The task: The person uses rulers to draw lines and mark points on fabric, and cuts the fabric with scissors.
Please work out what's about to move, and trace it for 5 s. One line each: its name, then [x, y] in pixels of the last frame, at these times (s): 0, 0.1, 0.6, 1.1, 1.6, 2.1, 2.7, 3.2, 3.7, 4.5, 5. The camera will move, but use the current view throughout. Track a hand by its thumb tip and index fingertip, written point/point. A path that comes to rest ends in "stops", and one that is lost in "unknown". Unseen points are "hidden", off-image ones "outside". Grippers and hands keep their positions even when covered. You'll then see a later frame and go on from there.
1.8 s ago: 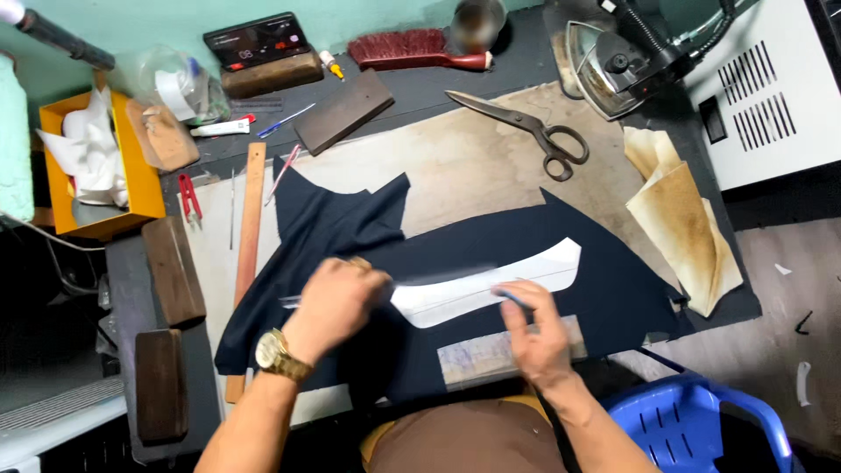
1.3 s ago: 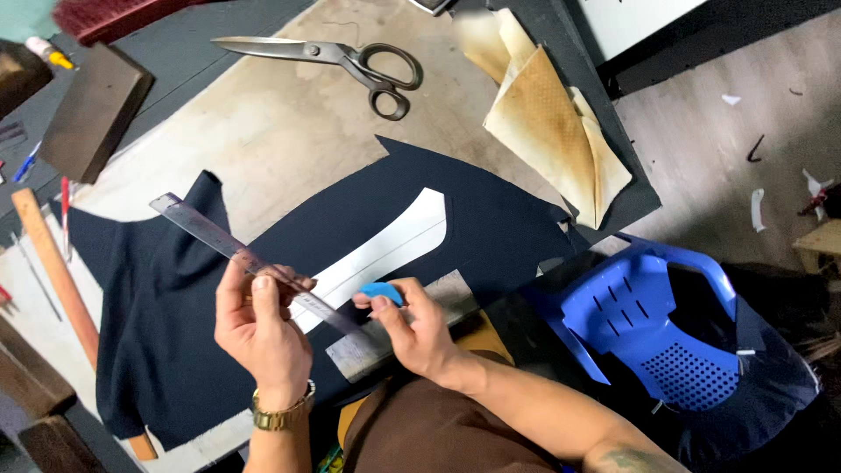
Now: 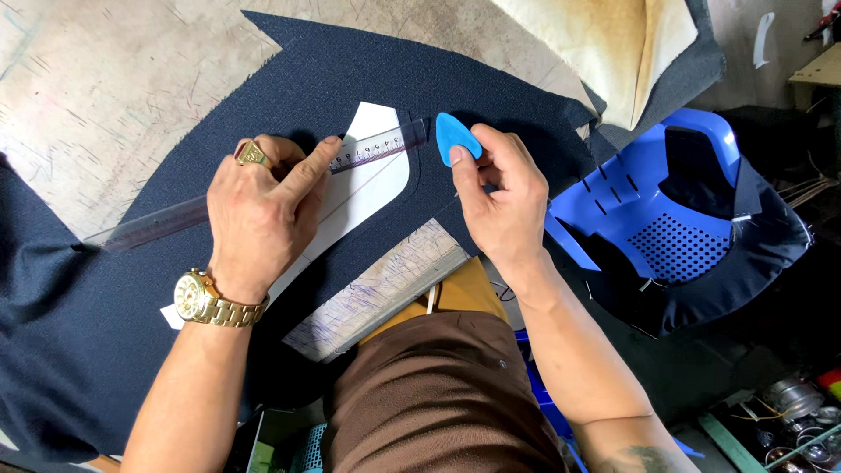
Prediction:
clear plastic ruler: [259, 188] [260, 187] [259, 188] [236, 149] [230, 147] [233, 144] [228, 148] [327, 243] [355, 231] [354, 234] [316, 233]
blue tailor's chalk: [456, 138] [454, 138] [440, 127] [447, 117] [433, 86] [430, 86] [445, 126] [424, 45] [390, 48] [400, 54] [347, 33]
left hand: [314, 168]/[340, 141] [314, 166]/[340, 139] [314, 163]/[340, 140] [304, 128]/[326, 100] [305, 124]/[327, 96] [299, 124]/[324, 94] [291, 126]/[318, 103] [339, 199]/[327, 167] [362, 190]/[350, 163] [360, 188]/[349, 161] [321, 182]/[313, 153]
right hand: [459, 149]/[468, 132] [457, 150]/[467, 133] [440, 140]/[451, 123] [453, 126]/[461, 111] [438, 95]/[448, 79] [432, 96]/[443, 79] [449, 132]/[455, 119] [439, 52]/[437, 27] [402, 51]/[391, 23] [412, 54]/[400, 43] [361, 31]/[343, 7]

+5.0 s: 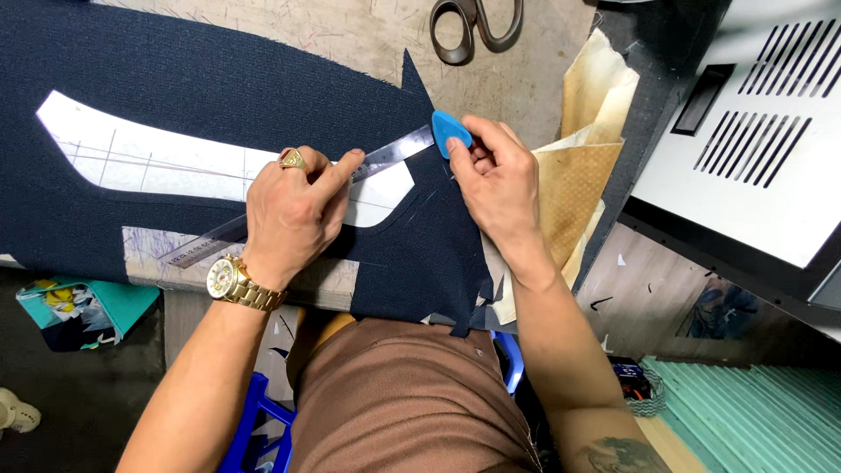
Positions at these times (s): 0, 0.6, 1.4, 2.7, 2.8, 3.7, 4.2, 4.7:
clear plastic ruler: [300, 198] [300, 200] [88, 175] [97, 167] [101, 170] [83, 181] stops
blue tailor's chalk: [449, 133] [465, 153] [115, 22] outside outside outside outside outside
left hand: [341, 175]/[360, 158] [335, 179]/[354, 158] [40, 139]/[34, 133] [64, 141]/[64, 137] [66, 142]/[66, 138] [55, 159]/[47, 155] [55, 156]/[43, 154] [50, 159]/[51, 152]
right hand: [456, 141]/[461, 122] [471, 161]/[474, 141] [108, 33]/[121, 20] outside outside outside outside outside

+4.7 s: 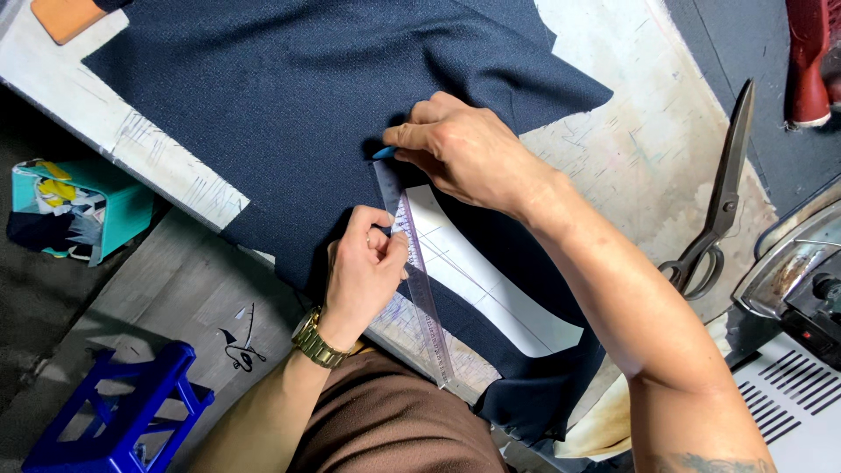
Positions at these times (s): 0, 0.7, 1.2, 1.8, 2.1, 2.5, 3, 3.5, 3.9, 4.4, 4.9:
clear plastic ruler: [415, 269] [277, 201] [275, 156] [279, 159] [276, 157] [275, 156] [265, 195] [267, 199] [268, 198] [295, 151] [334, 239]
blue tailor's chalk: [386, 152] [520, 248] [430, 268] [407, 231] [396, 214] [394, 211] [377, 275] [394, 265] [385, 246] [380, 253] [414, 290]
left hand: [400, 238]/[394, 226] [286, 168]/[311, 149] [338, 170]/[360, 165] [342, 172]/[360, 168] [341, 168]/[362, 166] [337, 164]/[358, 158] [327, 205]/[345, 204] [333, 205]/[349, 201] [332, 204]/[348, 199] [297, 135]/[309, 126] [341, 253]/[368, 204]
right hand: [397, 154]/[380, 144] [518, 252]/[519, 244] [427, 273]/[428, 267] [400, 238]/[405, 235] [391, 221]/[391, 217] [390, 217]/[392, 212] [372, 278]/[378, 279] [390, 270]/[392, 271] [381, 251]/[381, 252] [379, 254]/[383, 253] [413, 297]/[412, 296]

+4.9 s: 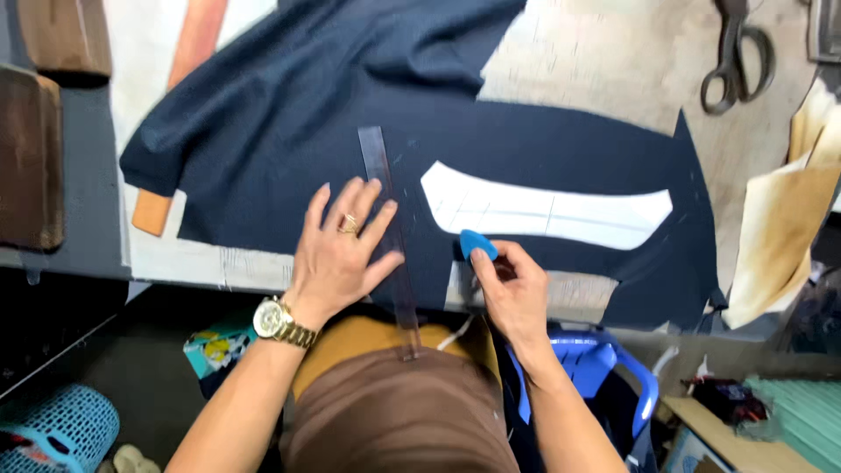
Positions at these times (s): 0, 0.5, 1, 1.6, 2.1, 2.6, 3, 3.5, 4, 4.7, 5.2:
clear plastic ruler: [390, 244] [399, 217] [400, 214] [401, 213] [398, 213] [396, 211] [400, 215] [367, 191] [369, 175] stops
blue tailor's chalk: [477, 246] [463, 204] [451, 178] [446, 165] [420, 157] [394, 133] [445, 269] [455, 206] [438, 165] [446, 132] [427, 143]
left hand: [403, 253]/[396, 202] [414, 227]/[393, 176] [414, 224]/[395, 171] [414, 224]/[394, 172] [412, 223]/[393, 172] [410, 223]/[392, 173] [412, 221]/[394, 170] [369, 207]/[403, 163] [366, 197]/[404, 150] stops
right hand: [479, 252]/[478, 252] [470, 205]/[466, 210] [456, 180]/[459, 175] [452, 166]/[456, 160] [422, 161]/[427, 149] [397, 139]/[400, 128] [446, 279]/[448, 268] [455, 211]/[471, 202] [439, 172]/[451, 166] [448, 138]/[459, 131] [423, 151]/[425, 143]

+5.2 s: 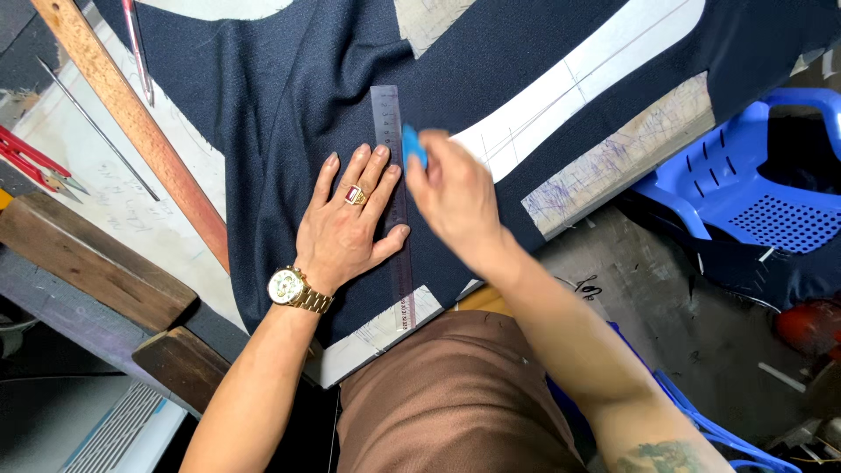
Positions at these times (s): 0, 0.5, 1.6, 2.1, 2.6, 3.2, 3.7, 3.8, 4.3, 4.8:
clear plastic ruler: [394, 209] [390, 207] outside outside outside outside outside outside outside outside
blue tailor's chalk: [413, 147] [493, 226] outside outside [774, 62] outside outside outside [757, 74] outside
left hand: [407, 222]/[400, 166] [406, 234]/[371, 229] [749, 20]/outside outside [763, 11]/outside [757, 15]/outside [756, 13]/outside [757, 10]/outside [765, 3]/outside outside
right hand: [415, 157]/[412, 148] [500, 239]/[505, 221] outside outside [786, 63]/[795, 52] outside outside outside [774, 70]/[767, 61] outside

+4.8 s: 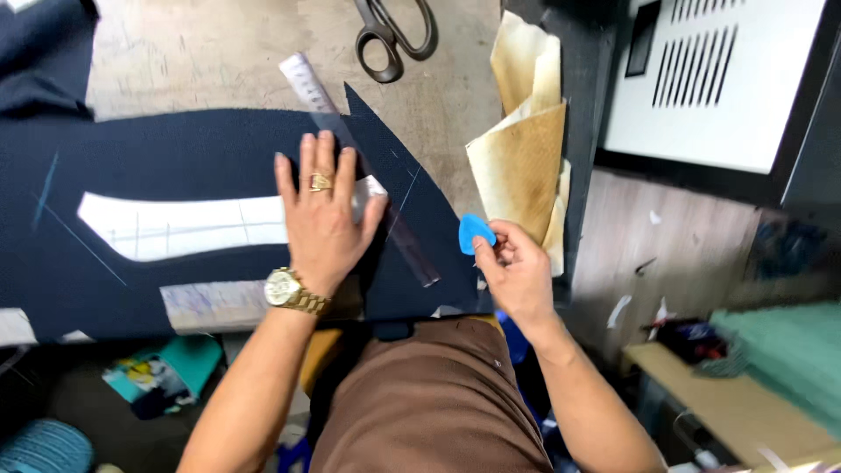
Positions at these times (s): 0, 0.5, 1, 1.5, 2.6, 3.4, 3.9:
clear plastic ruler: [360, 171] [393, 174] [378, 160] [379, 156] [379, 158] [393, 181] [401, 275]
blue tailor's chalk: [474, 234] [456, 141] [429, 133] [419, 126] [371, 112] [514, 236] [514, 236]
left hand: [382, 195]/[352, 150] [417, 192]/[382, 155] [407, 177]/[372, 139] [408, 175]/[373, 137] [407, 175]/[372, 139] [438, 215]/[413, 244] [420, 307]/[393, 324]
right hand: [481, 243]/[486, 228] [466, 148]/[475, 119] [437, 138]/[440, 113] [427, 129]/[429, 105] [378, 117]/[371, 99] [572, 6]/outside outside

